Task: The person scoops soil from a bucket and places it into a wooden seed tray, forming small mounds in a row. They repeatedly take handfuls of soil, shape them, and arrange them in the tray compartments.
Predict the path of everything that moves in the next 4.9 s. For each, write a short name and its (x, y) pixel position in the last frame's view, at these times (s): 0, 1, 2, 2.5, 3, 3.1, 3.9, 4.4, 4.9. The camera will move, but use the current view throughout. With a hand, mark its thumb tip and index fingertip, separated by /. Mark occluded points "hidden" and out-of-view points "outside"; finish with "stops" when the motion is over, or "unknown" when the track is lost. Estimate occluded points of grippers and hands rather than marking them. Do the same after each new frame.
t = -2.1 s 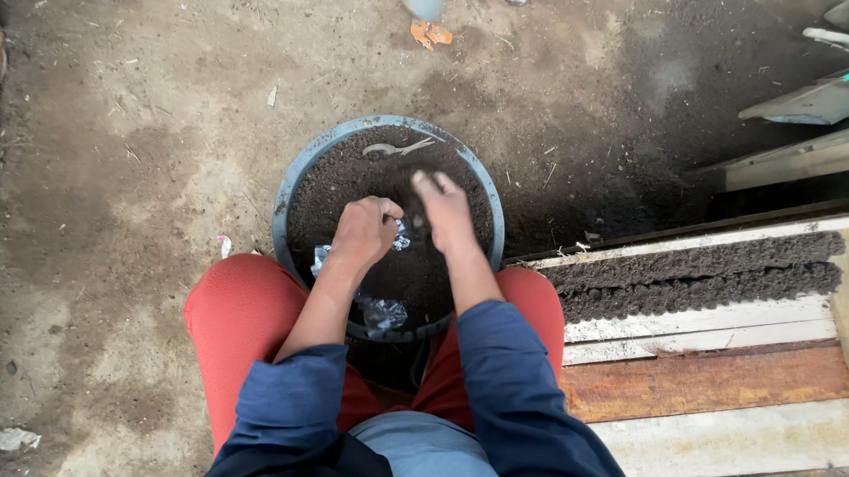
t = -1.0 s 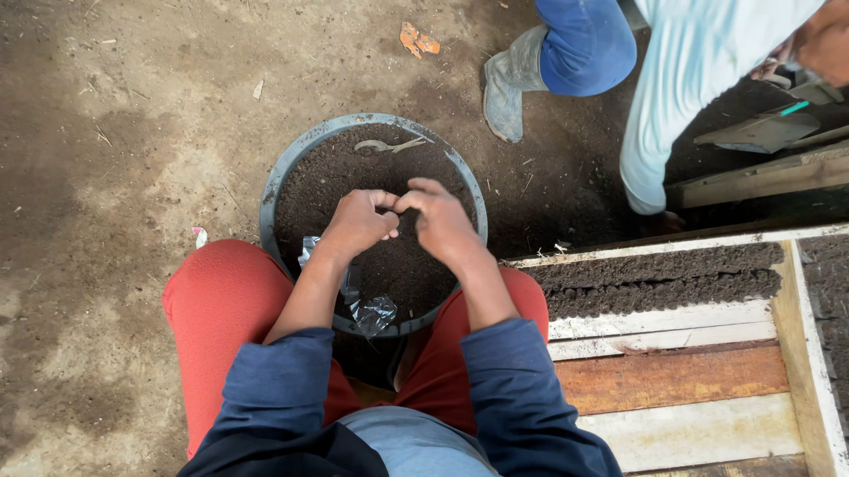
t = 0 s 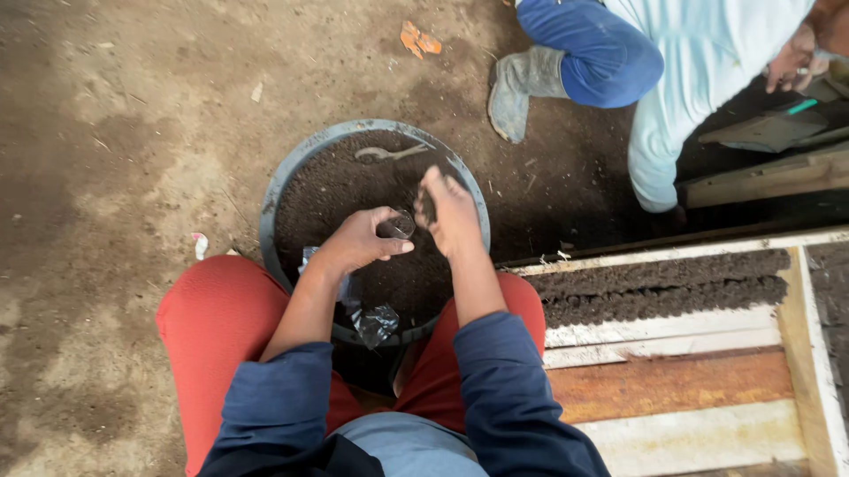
small clear plastic seedling bag: (397, 228) (424, 226) (813, 302) (785, 279) (770, 272) (775, 275) hidden hidden hidden
left hand: (415, 249)/(407, 222) (418, 240)/(415, 238) (586, 277)/(604, 255) (654, 328)/(677, 318) (652, 338)/(678, 333) (674, 341)/(691, 330) (683, 339)/(713, 302) (597, 281)/(603, 271) (599, 285)/(603, 276)
right hand: (430, 169)/(425, 186) (421, 233)/(420, 214) (786, 316)/(803, 297) (782, 286)/(792, 277) (780, 282)/(776, 293) (790, 270)/(780, 291) (826, 290)/(828, 288) (541, 356)/(542, 340) (550, 344)/(555, 323)

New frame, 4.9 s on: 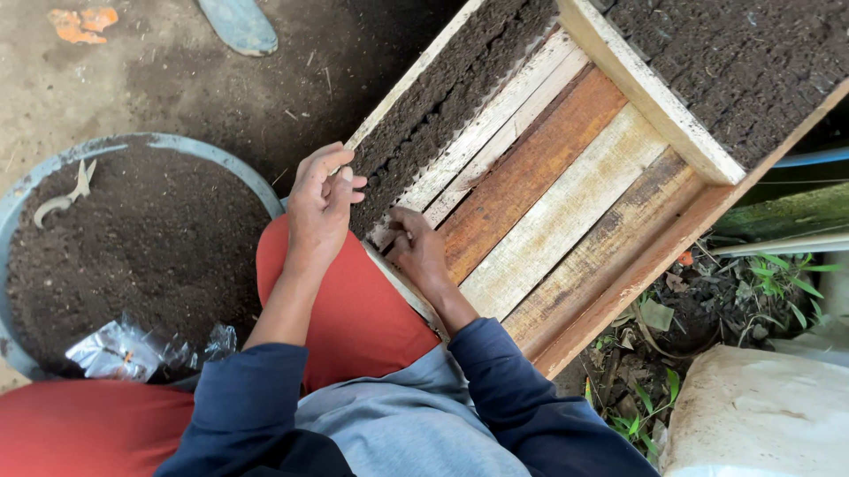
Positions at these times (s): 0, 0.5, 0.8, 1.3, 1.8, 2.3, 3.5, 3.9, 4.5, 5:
small clear plastic seedling bag: (179, 354) (179, 354) (179, 354) (179, 354) (179, 354) (179, 354) (179, 354) (179, 354) (167, 315) (136, 285)
left hand: (343, 170)/(350, 155) (341, 170)/(348, 154) (342, 171)/(349, 156) (343, 171)/(350, 155) (346, 173)/(352, 159) (347, 170)/(352, 156) (319, 187)/(320, 165) (86, 317)/(72, 307) (150, 307)/(147, 307) (134, 280)/(131, 280)
right hand: (400, 235)/(388, 215) (420, 209)/(411, 192) (438, 187)/(433, 171) (453, 165)/(448, 148) (488, 133)/(484, 113) (498, 109)/(497, 92) (512, 88)/(522, 67) (220, 101)/(214, 104) (138, 304)/(116, 264) (125, 286)/(125, 252)

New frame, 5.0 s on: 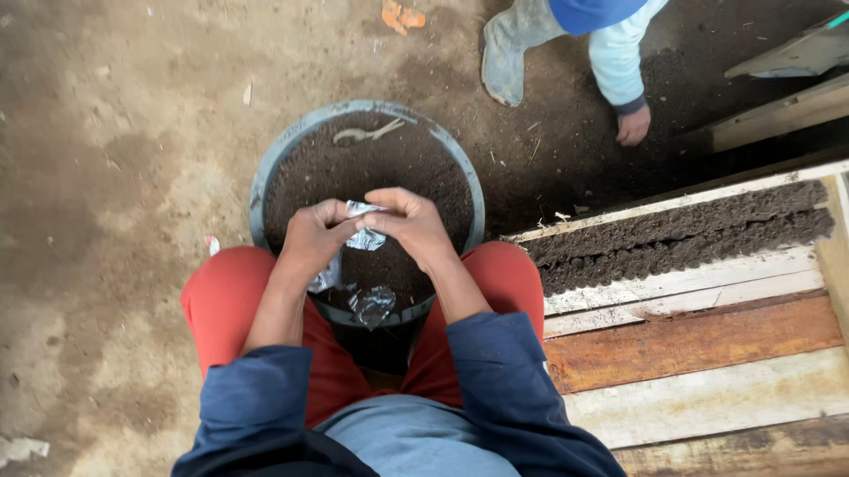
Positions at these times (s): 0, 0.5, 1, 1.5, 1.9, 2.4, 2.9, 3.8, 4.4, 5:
small clear plastic seedling bag: (366, 225) (366, 229) (350, 230) (387, 237) (379, 230) (379, 218) (367, 206) (365, 206) (385, 231) (396, 225)
left hand: (363, 220)/(358, 217) (363, 208)/(370, 211) (343, 215)/(354, 212) (380, 230)/(389, 230) (379, 230)/(378, 232) (374, 216)/(385, 200) (392, 219)/(397, 200) (380, 219)/(377, 205) (408, 242)/(407, 222) (417, 243)/(413, 214)
right hand: (360, 221)/(370, 196) (364, 230)/(378, 223) (364, 215)/(366, 178) (389, 148)/(381, 156) (385, 169)/(376, 177) (400, 212)/(387, 211) (406, 202)/(375, 195) (374, 183)/(373, 188) (412, 147)/(406, 167) (388, 150)/(395, 183)

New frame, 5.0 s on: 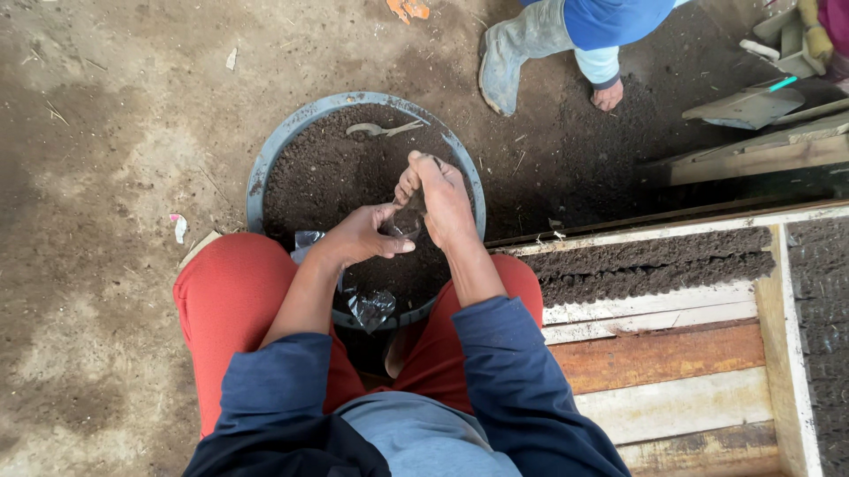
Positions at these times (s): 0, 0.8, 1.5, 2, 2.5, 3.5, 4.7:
small clear plastic seedling bag: (402, 225) (448, 211) (786, 260) hidden hidden hidden hidden
left hand: (421, 246)/(412, 214) (374, 220)/(359, 174) (653, 332)/(680, 313) (624, 305)/(640, 283) (530, 251)/(539, 218) (391, 224)/(388, 194) (349, 265)/(343, 249)
right hand: (412, 152)/(416, 186) (444, 215)/(443, 196) (774, 268)/(785, 255) (748, 264)/(775, 241) (784, 291)/(768, 261) (693, 306)/(704, 299) (584, 307)/(552, 302)

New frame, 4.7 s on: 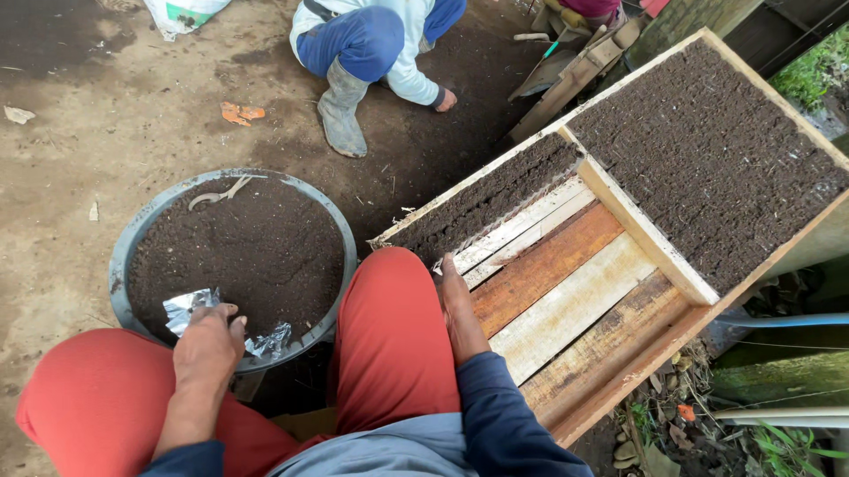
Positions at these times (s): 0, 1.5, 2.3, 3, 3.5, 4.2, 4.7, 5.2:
small clear plastic seedling bag: (269, 342) hidden (227, 260) (216, 232) (232, 247) (213, 279) (249, 269) (241, 268)
left hand: (241, 320)/(233, 311) (239, 299)/(223, 292) (219, 269)/(224, 258) (228, 246)/(225, 246) (230, 247)/(241, 266) (211, 286)/(223, 283) (257, 278)/(270, 273) (258, 275)/(255, 268)
right hand: (449, 254)/(438, 269) (308, 265)/(290, 267) (263, 298)/(261, 242) (239, 248)/(244, 245) (240, 248)/(242, 241) (252, 266)/(249, 235) (261, 209)/(260, 217) (250, 239)/(237, 242)

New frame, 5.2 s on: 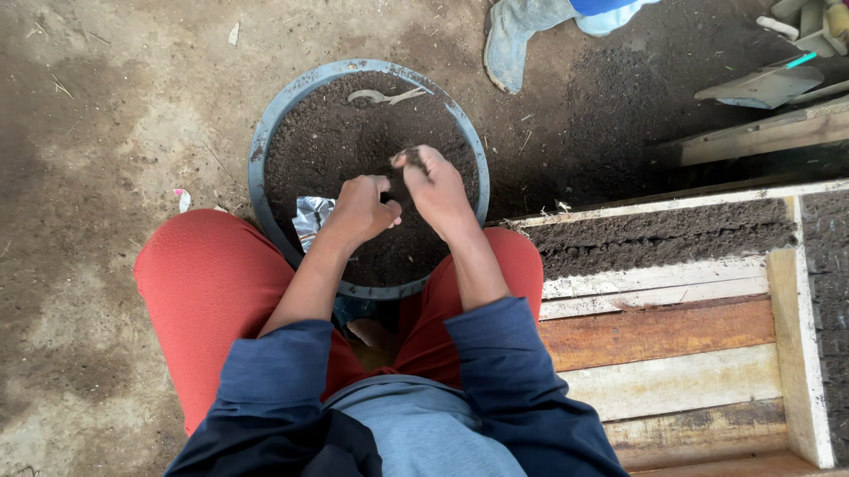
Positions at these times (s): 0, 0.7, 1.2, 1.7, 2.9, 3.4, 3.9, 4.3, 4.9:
small clear plastic seedling bag: (391, 199) (383, 192) (403, 199) (440, 203) (537, 283) hidden hidden hidden hidden
small clear plastic seedling bag: hidden hidden hidden hidden (325, 219) (344, 202) (359, 179) (308, 172) (374, 186)
left hand: (395, 203)/(390, 189) (399, 212)/(395, 189) (418, 222)/(415, 197) (406, 219)/(399, 188) (326, 192)/(307, 206) (335, 189)/(326, 189) (348, 155)/(357, 181) (302, 170)/(301, 172) (363, 170)/(366, 178)
right hand: (408, 168)/(393, 163) (382, 207)/(387, 195) (412, 128)/(409, 164) (434, 209)/(436, 189) (539, 265)/(531, 282) (395, 178)/(389, 169) (365, 159)/(368, 189) (327, 175)/(321, 161) (372, 177)/(382, 153)

